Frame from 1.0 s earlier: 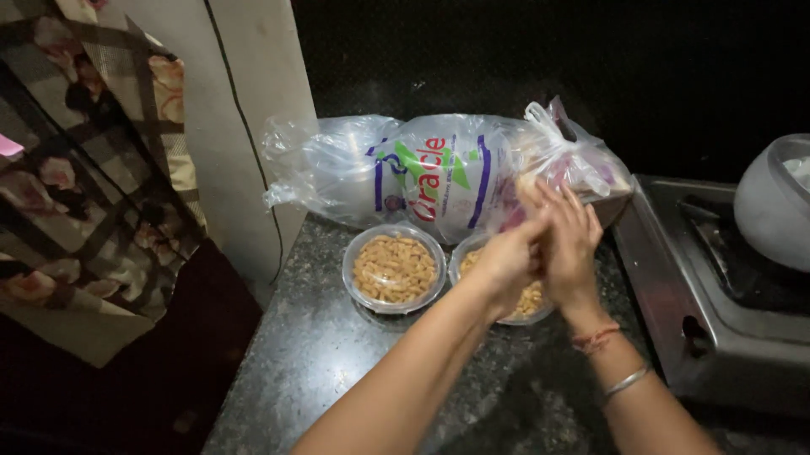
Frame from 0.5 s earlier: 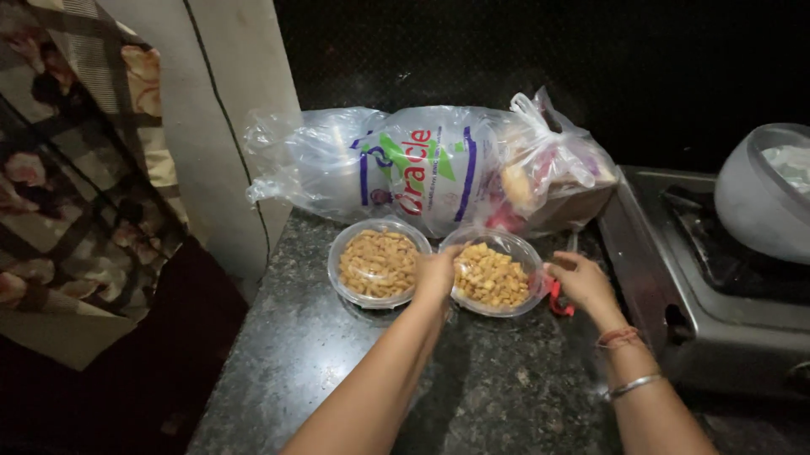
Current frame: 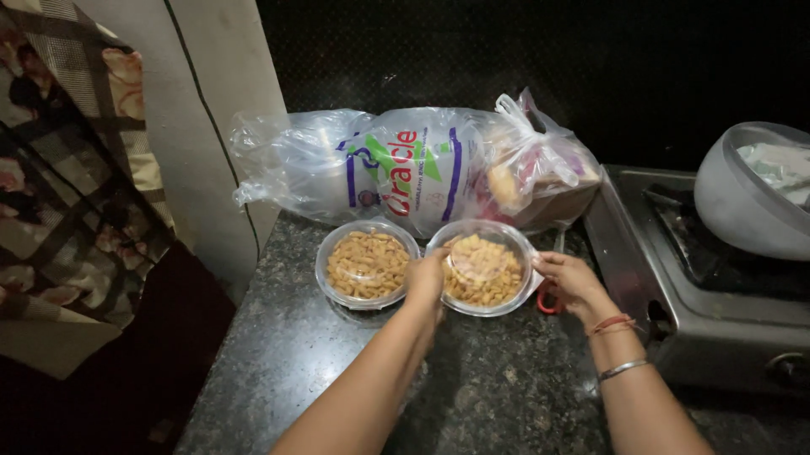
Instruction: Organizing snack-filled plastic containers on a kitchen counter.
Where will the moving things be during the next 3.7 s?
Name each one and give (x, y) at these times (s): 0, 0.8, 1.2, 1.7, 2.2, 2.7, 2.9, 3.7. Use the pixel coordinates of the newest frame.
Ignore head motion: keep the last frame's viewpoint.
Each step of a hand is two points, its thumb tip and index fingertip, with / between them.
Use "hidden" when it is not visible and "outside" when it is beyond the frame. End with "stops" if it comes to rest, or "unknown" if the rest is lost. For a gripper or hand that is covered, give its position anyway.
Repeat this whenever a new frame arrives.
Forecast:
clear plastic container of yellow snacks: (481, 269) (493, 242) (495, 249) (505, 279) (496, 258) (407, 250) (374, 248) (387, 237)
left hand: (445, 249)/(445, 258) (439, 216)/(437, 216) (442, 214)/(444, 226) (466, 220)/(458, 242) (440, 225)/(439, 250) (355, 226)/(346, 242) (322, 225)/(316, 245) (336, 228)/(357, 231)
right hand: (536, 260)/(528, 258) (555, 237)/(546, 238) (557, 239)/(545, 240) (554, 245)/(538, 249) (552, 255)/(540, 252) (464, 244)/(456, 236) (429, 239)/(421, 231) (441, 220)/(426, 232)

